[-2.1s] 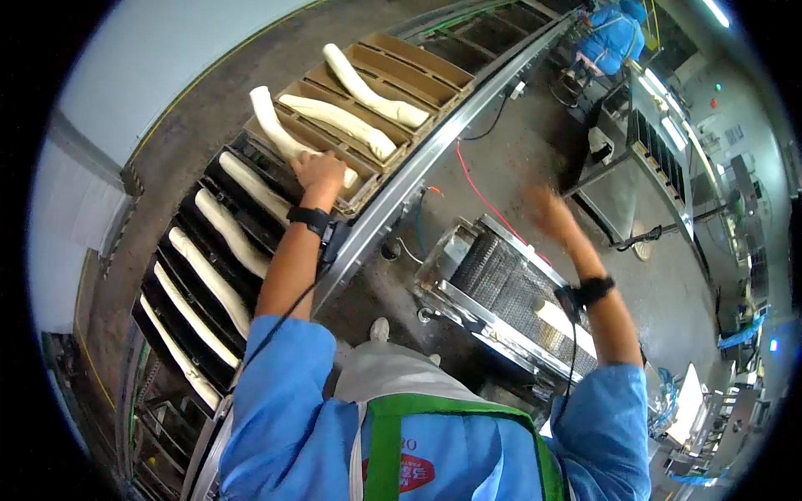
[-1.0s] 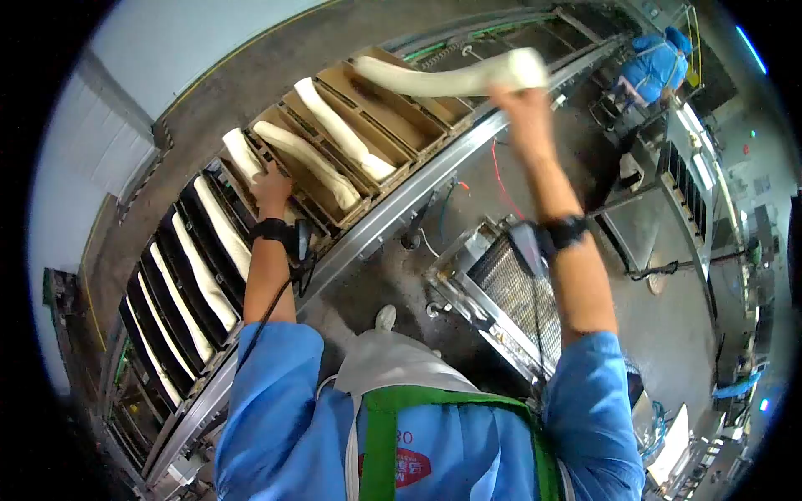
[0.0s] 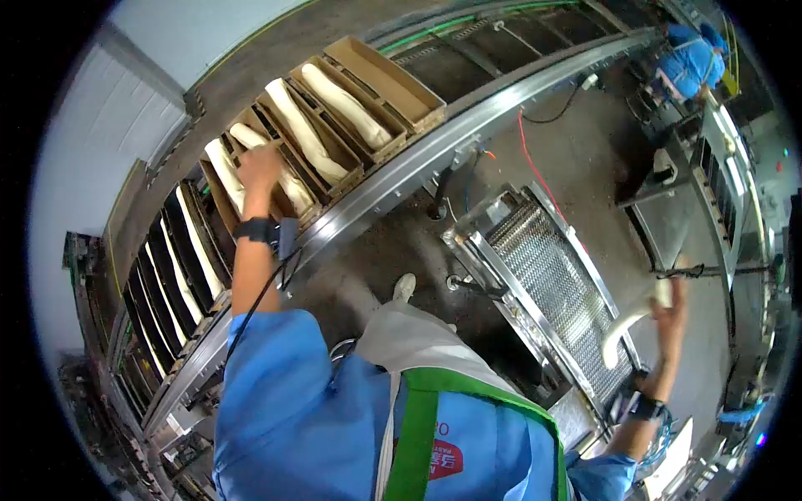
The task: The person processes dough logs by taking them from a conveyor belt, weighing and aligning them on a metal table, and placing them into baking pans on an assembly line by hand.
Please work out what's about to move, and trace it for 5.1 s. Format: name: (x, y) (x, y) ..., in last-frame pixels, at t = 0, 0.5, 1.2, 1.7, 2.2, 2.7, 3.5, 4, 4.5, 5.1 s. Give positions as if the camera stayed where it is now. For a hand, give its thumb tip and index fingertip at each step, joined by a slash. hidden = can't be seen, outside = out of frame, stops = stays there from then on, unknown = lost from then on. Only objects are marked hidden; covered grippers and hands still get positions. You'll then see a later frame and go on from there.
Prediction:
long pale dough log: (302, 133) (303, 132) (306, 111) hidden hidden hidden hidden hidden hidden hidden
long pale dough log: (630, 318) (434, 48) (371, 97) (371, 97) hidden hidden hidden hidden hidden hidden
long pale dough log: hidden hidden hidden (661, 296) (661, 307) (629, 392) (631, 406) stops
long pale dough log: hidden hidden hidden hidden (598, 425) (598, 425) (602, 422) (677, 416) (634, 380) (605, 396)
left hand: (276, 154)/(277, 142) (326, 149)/(318, 138) (373, 79)/(367, 78) (560, 122)/(559, 119) (607, 201)/(604, 195) (631, 319)/(633, 315) (620, 323)/(619, 319) (629, 340)/(646, 326) (639, 325)/(650, 323) (656, 354)/(659, 361)
right hand: (652, 302)/(666, 277) (480, 77)/(490, 51) (530, 162)/(526, 153) (608, 246)/(617, 231) (642, 271)/(649, 267) (592, 427)/(597, 428) (583, 448)/(579, 446) (685, 431)/(683, 423) (645, 430)/(641, 425) (567, 445)/(567, 442)

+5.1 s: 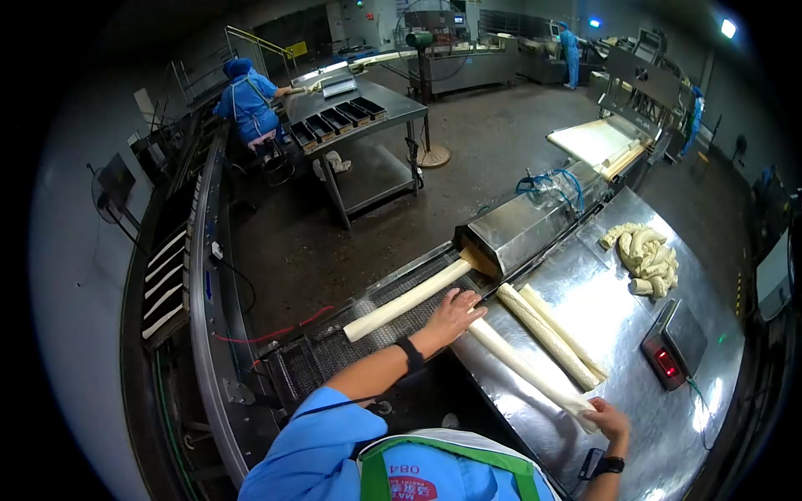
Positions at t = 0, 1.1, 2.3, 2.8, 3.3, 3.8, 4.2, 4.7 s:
long pale dough log: (526, 368) (538, 342) (547, 319) (547, 319) (547, 319) (547, 319) hidden hidden
long pale dough log: (407, 299) (384, 316) (537, 344) (537, 329) (537, 329) (537, 329) (461, 300) (191, 225)
long pale dough log: hidden (466, 261) (417, 283) (382, 289) (285, 265) (130, 263) (157, 318) (174, 332)
left hand: (466, 318)/(476, 310) (381, 331)/(384, 331) (416, 305)/(416, 286) (356, 328)/(346, 315) (278, 267)/(292, 265) (143, 256)/(141, 257) (186, 307)/(187, 309) (162, 340)/(158, 342)
right hand: (584, 414)/(584, 407) (519, 338)/(518, 327) (580, 391)/(589, 367) (571, 384)/(577, 362) (562, 387)/(576, 361) (510, 375)/(527, 356) (398, 299)/(419, 294) (156, 223)/(168, 216)

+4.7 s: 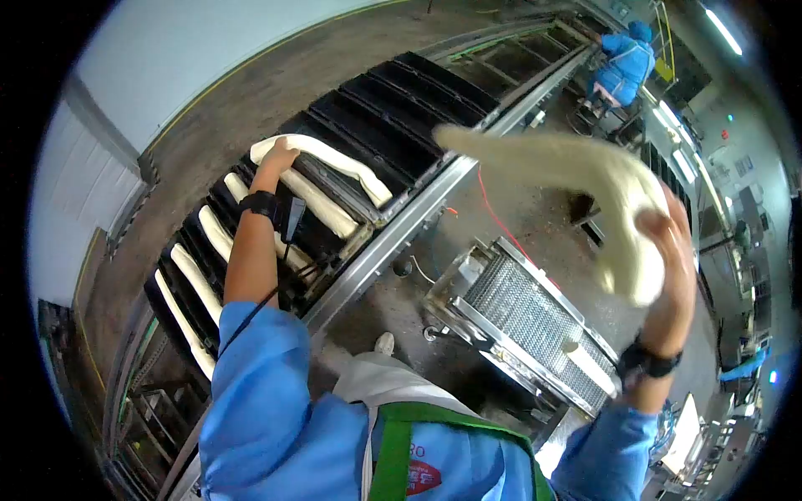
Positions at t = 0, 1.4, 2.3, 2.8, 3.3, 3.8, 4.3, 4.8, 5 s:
long pale dough log: hidden (594, 226) (419, 106) (419, 106) (419, 106) (419, 106) (417, 108) (367, 124) hidden
long pale dough log: (583, 169) (369, 131) (363, 134) (402, 113) (402, 113) (402, 113) (402, 113) hidden hidden
long pale dough log: (591, 368) (591, 368) (591, 368) (402, 115) (399, 116) (394, 117) (406, 111) hidden hidden
long pale dough log: hidden hidden hidden (634, 228) (609, 70) (493, 78) (493, 78) (438, 101) (451, 98)
left hand: (298, 148)/(287, 136) (368, 140)/(367, 130) (360, 150)/(340, 136) (394, 137)/(389, 121) (409, 144)/(391, 133) (406, 158)/(396, 141) (432, 127)/(423, 121) (391, 158)/(389, 153) (408, 133)/(403, 128)
right hand: (653, 217)/(639, 189) (612, 216)/(605, 212) (591, 239)/(593, 224) (623, 216)/(622, 205) (641, 74)/(642, 66) (519, 139)/(508, 126) (565, 170)/(561, 162) (602, 196)/(599, 187) (611, 208)/(610, 202)

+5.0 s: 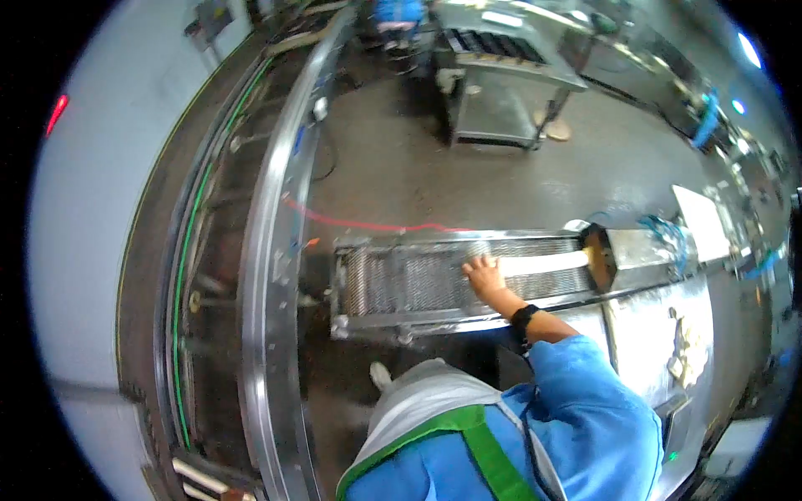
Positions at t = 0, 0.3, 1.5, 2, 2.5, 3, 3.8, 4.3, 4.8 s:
long pale dough log: hidden (623, 364) (623, 364) (623, 364) (623, 364) (623, 364) (619, 356) (622, 371) (579, 378)
long pale dough log: (539, 264) (573, 266) (609, 362) (604, 367) stops
long pale dough log: hidden hidden (556, 262) (556, 262) (556, 262) (539, 274) (655, 405) stops
left hand: (223, 463)/(217, 456) (207, 356)/(199, 341) (506, 322)/(505, 315) (505, 316)/(508, 304) (512, 311)/(524, 287) (512, 292)/(507, 277) (572, 366)/(568, 354) (587, 359)/(579, 352) (579, 384)/(580, 370)
right hand: (471, 280)/(463, 267) (530, 257)/(531, 235) (606, 415)/(619, 407) (587, 424)/(599, 421) (590, 421)/(606, 410) (594, 419)/(610, 409) (624, 402)/(630, 396) (626, 411)/(635, 396) (580, 433)/(593, 424)

